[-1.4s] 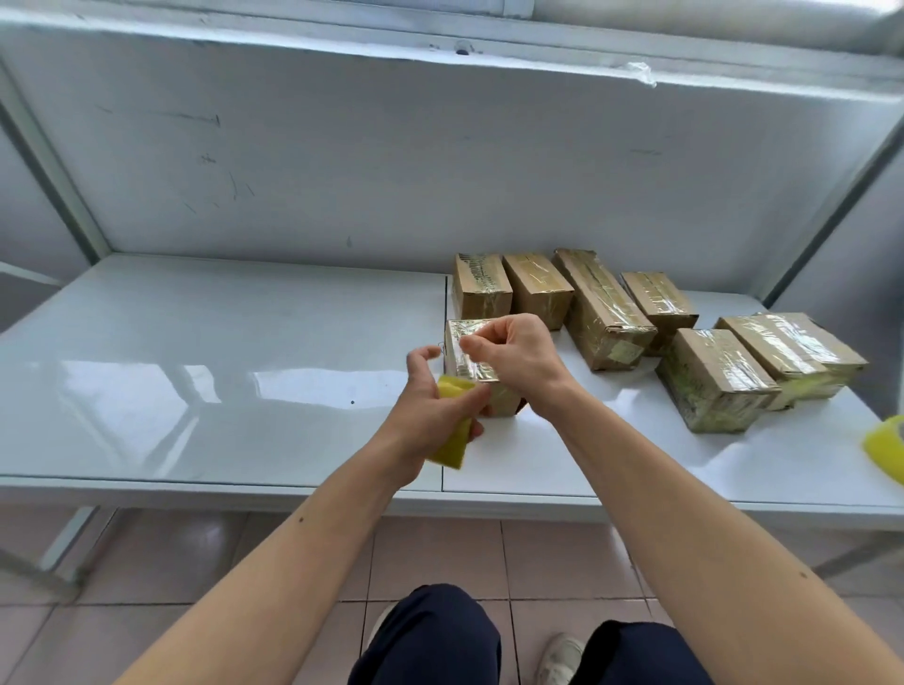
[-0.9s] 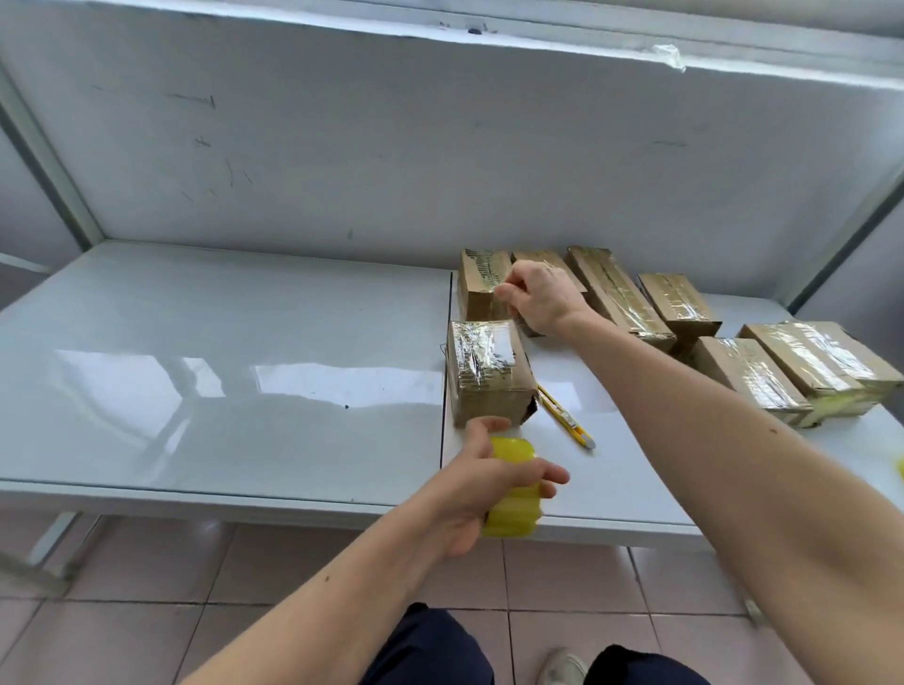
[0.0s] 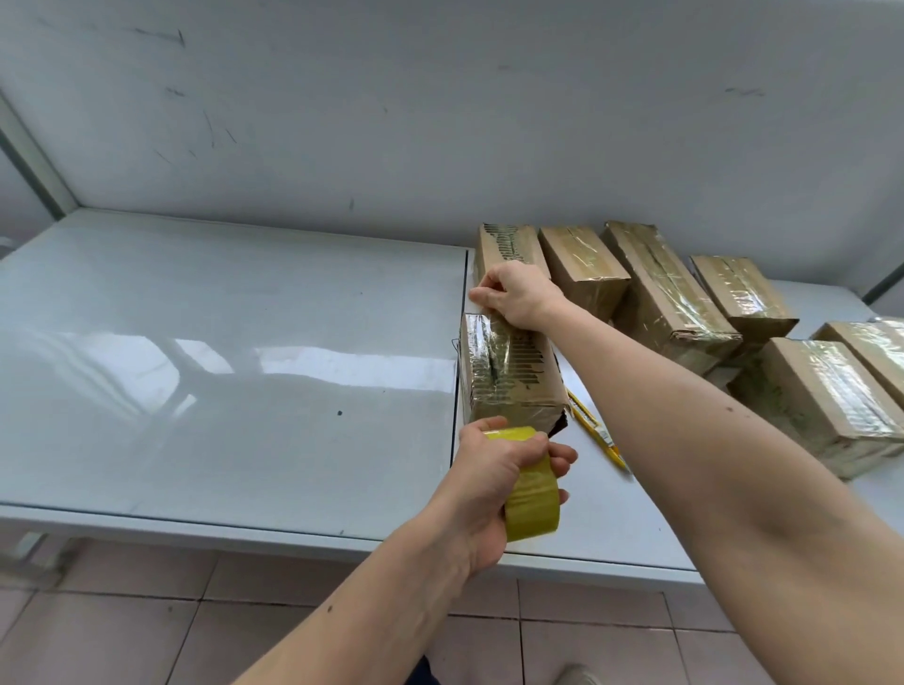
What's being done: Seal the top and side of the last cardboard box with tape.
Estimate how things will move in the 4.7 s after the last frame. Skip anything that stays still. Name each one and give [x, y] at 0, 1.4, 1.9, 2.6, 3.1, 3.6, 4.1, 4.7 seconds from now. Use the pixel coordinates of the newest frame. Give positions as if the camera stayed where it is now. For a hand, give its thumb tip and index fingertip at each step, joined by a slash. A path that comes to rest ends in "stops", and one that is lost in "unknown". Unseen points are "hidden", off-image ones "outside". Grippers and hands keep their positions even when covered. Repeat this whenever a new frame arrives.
yellow tape roll: [527, 484] [526, 484] [499, 476] [489, 457] [501, 432] [500, 428] [488, 453] [479, 434]
small cardboard box with printed flap: [510, 373] [519, 376] [521, 375] [522, 351] [522, 343] [517, 349] [515, 357] [503, 328]
left hand: [552, 444]/[518, 421] [550, 446]/[556, 440] [524, 461]/[521, 422] [514, 394]/[513, 407] [545, 369]/[540, 383] [553, 380]/[535, 381] [509, 400]/[499, 392] [521, 431]/[500, 368]
right hand: [468, 291]/[480, 305] [491, 365]/[513, 302] [534, 440]/[526, 330] [549, 309]/[521, 323] [541, 293]/[534, 284] [494, 291]/[513, 298] [504, 341]/[502, 310] [513, 274]/[506, 269]

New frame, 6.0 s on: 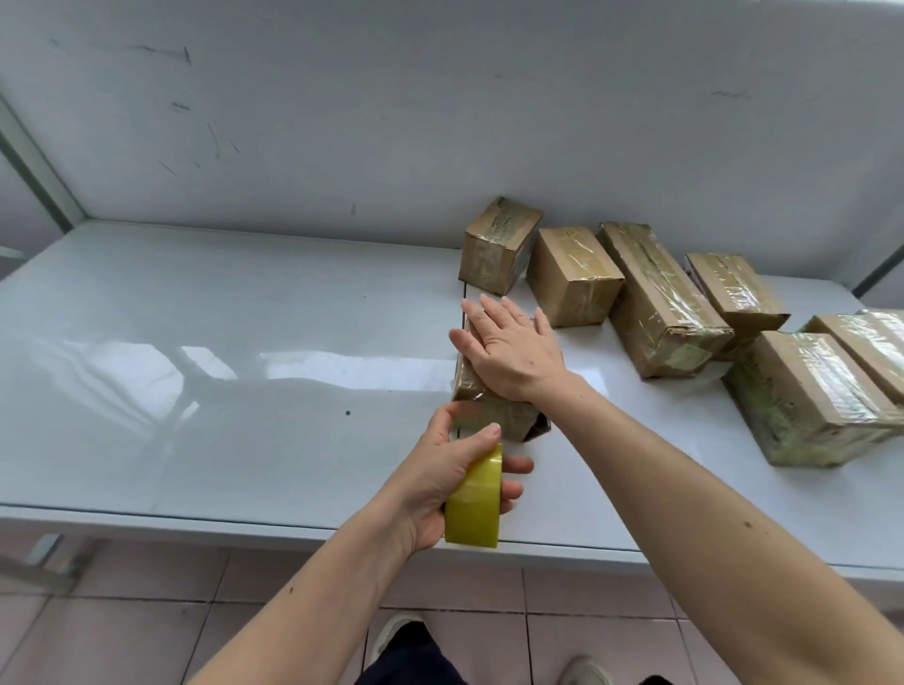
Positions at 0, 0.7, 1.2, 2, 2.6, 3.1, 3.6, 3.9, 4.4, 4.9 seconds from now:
yellow tape roll: [475, 493] [471, 445] [473, 437] [486, 436] [481, 450] [485, 449] [486, 449] [487, 453] [480, 448] [467, 460]
small cardboard box with printed flap: [500, 391] [496, 355] [494, 344] [504, 346] [504, 362] [509, 358] [509, 358] [509, 358] [509, 358] [504, 368]
yellow utility knife: [603, 428] [603, 428] [603, 428] [603, 428] [603, 428] [599, 425] [607, 385] [546, 398] [576, 409] [513, 354]
left hand: [505, 428]/[493, 407] [491, 408]/[475, 377] [504, 362]/[500, 386] [504, 372]/[497, 370] [508, 400]/[493, 377] [505, 391]/[489, 377] [501, 403]/[486, 389] [503, 406]/[491, 393] [496, 404]/[486, 390] [484, 416]/[482, 405]
right hand: [457, 331]/[466, 300] [505, 358]/[492, 312] [508, 292]/[492, 328] [509, 283]/[519, 262] [463, 275]/[468, 276] [577, 413]/[595, 415] [614, 384]/[613, 372] [570, 404]/[568, 405] [591, 403]/[583, 400] [497, 369]/[511, 323]

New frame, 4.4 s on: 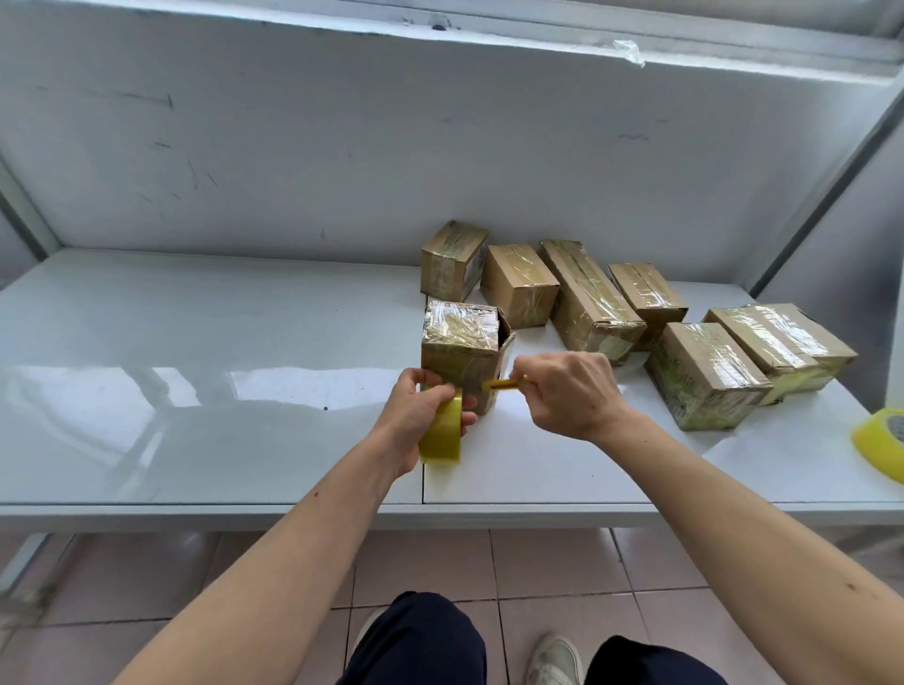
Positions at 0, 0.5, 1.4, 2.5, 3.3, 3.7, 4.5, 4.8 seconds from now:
yellow tape roll: [442, 425] [431, 435] [395, 424] [383, 363] [415, 386] [413, 385] [412, 384] [410, 392]
small cardboard box with printed flap: [463, 353] [459, 358] [461, 357] [462, 364] [474, 418] [477, 417] [486, 387] [474, 370]
yellow utility knife: [514, 383] [465, 344] [510, 318] [573, 377] stops
left hand: [453, 387]/[445, 377] [444, 397]/[442, 389] [398, 374]/[384, 373] [423, 319]/[396, 325] [444, 368]/[401, 352] [442, 373]/[401, 356] [441, 357]/[399, 338] [442, 359]/[397, 349]
right hand: [529, 381]/[523, 380] [453, 358]/[463, 322] [478, 332]/[503, 317] [436, 290]/[443, 306] [446, 322]/[458, 344] [453, 353]/[454, 359] [481, 386]/[472, 346] [441, 314]/[464, 353]

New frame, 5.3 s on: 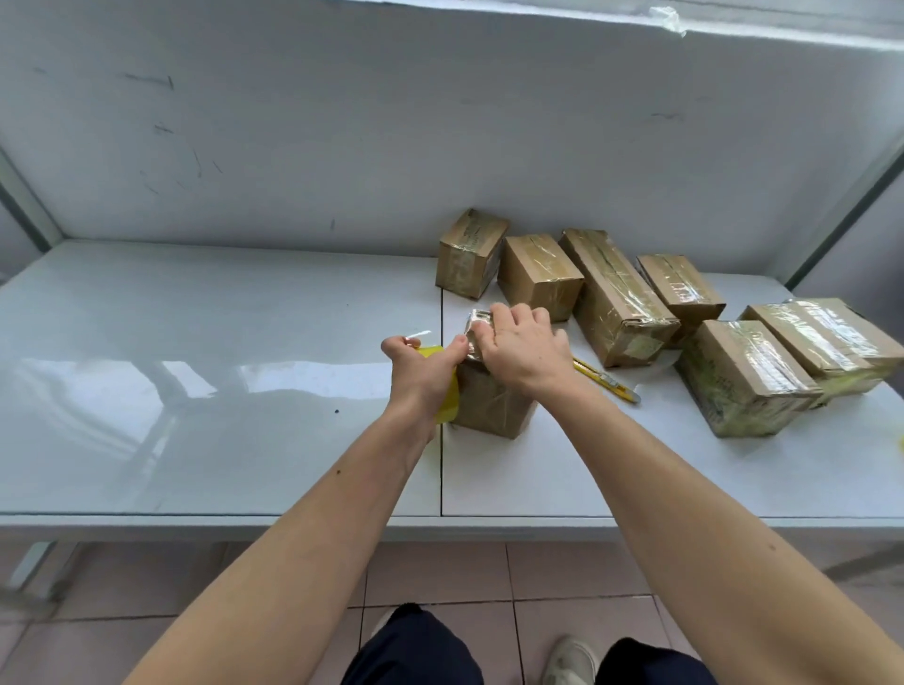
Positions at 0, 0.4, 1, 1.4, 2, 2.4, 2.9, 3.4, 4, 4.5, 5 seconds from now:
yellow tape roll: [439, 384] [426, 386] [431, 399] [439, 410] [387, 401] [403, 397] [403, 391] [401, 403] [513, 485] [498, 460] [499, 449]
small cardboard box with printed flap: [499, 376] [500, 382] [495, 396] [503, 388] [474, 402] [475, 403] [475, 403] [482, 383] stops
left hand: [460, 330]/[420, 342] [448, 323]/[412, 335] [467, 395]/[416, 364] [474, 399]/[425, 367] [452, 372]/[392, 362] [465, 378]/[407, 353] [471, 375]/[410, 349] [441, 367]/[395, 338] [546, 460]/[500, 390] [500, 391]/[512, 410] [531, 413]/[520, 415]
right hand: [480, 318]/[490, 316] [476, 353]/[475, 316] [468, 334]/[474, 325] [488, 355]/[539, 327] [480, 356]/[495, 336] [494, 359]/[492, 352] [487, 355]/[496, 359] [473, 297]/[473, 337] [534, 275]/[530, 309] [476, 282]/[485, 304] [463, 289]/[474, 313]

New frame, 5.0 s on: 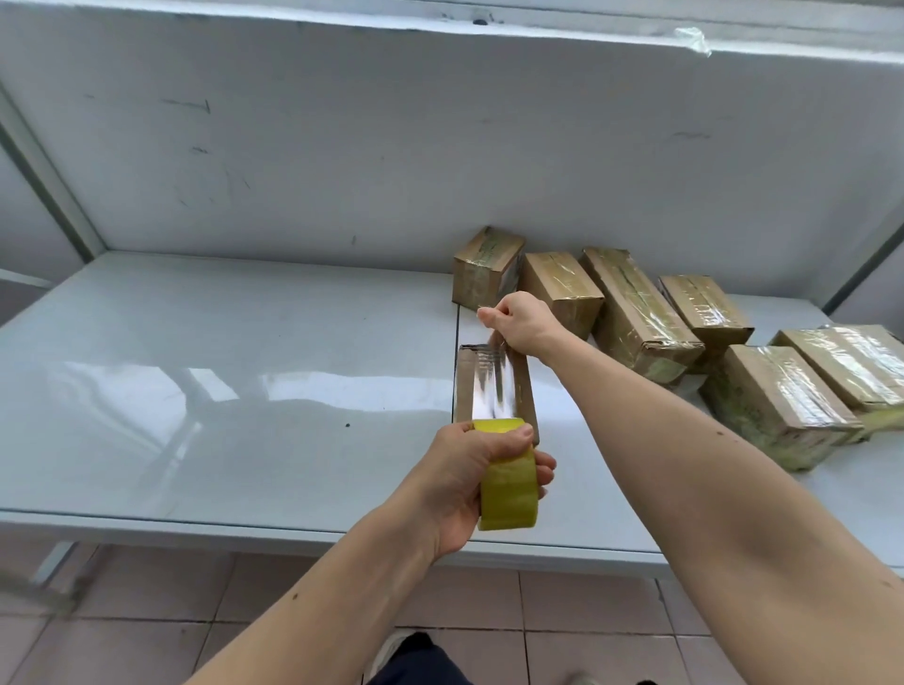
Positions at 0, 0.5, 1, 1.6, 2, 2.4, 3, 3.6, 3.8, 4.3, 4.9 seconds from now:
yellow tape roll: [506, 473] [509, 466] [512, 466] [511, 466] [519, 479] [528, 527] [519, 552] [496, 563] [483, 528] [476, 484] [478, 438]
small cardboard box with printed flap: [494, 400] [494, 400] [494, 400] [494, 400] [497, 406] [497, 417] [493, 425] [487, 427] [479, 410] [476, 376] [478, 351]
left hand: [539, 437]/[529, 439] [542, 422]/[531, 429] [546, 424]/[535, 427] [545, 410]/[538, 427] [553, 431]/[533, 429] [565, 476]/[552, 474] [554, 514]/[517, 504] [536, 514]/[527, 510] [516, 491]/[511, 477] [497, 426]/[491, 431] [497, 383]/[490, 385]
right hand: [477, 306]/[488, 331] [479, 315]/[486, 337] [479, 350]/[494, 352] [495, 307]/[487, 347] [511, 346]/[486, 363] [511, 343]/[502, 372] [488, 347]/[486, 332] [510, 487]/[483, 380] [499, 446]/[481, 365] [493, 324]/[482, 360] [486, 295]/[480, 285]

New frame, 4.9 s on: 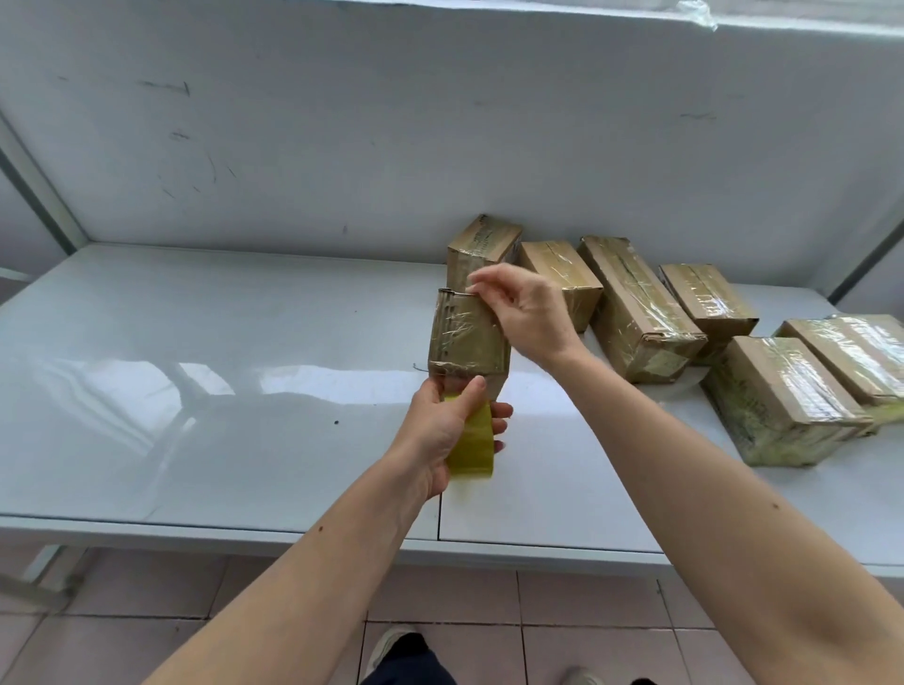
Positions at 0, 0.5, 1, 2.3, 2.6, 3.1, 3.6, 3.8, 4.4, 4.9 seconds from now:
yellow tape roll: [470, 436] [468, 427] [453, 440] [466, 495] [474, 495] [466, 493] [485, 497] [478, 460] [508, 442] [496, 474]
small cardboard box with printed flap: [470, 345] [474, 341] [479, 333] [491, 391] [495, 403] [494, 390] [494, 367] [500, 356] [504, 356] [504, 369]
left hand: [489, 379]/[483, 380] [485, 395]/[459, 371] [471, 395]/[471, 385] [499, 440]/[490, 435] [507, 438]/[497, 435] [499, 439]/[492, 435] [499, 427]/[505, 434] [503, 404]/[500, 407] [534, 382]/[531, 389] [523, 408]/[507, 402]
right hand: [478, 286]/[472, 275] [478, 376]/[477, 281] [485, 321]/[502, 282] [509, 315]/[512, 367] [454, 348]/[470, 317] [511, 423]/[507, 343] [532, 329]/[514, 321] [532, 309]/[512, 336] [486, 285]/[489, 298] [482, 297]/[497, 294]

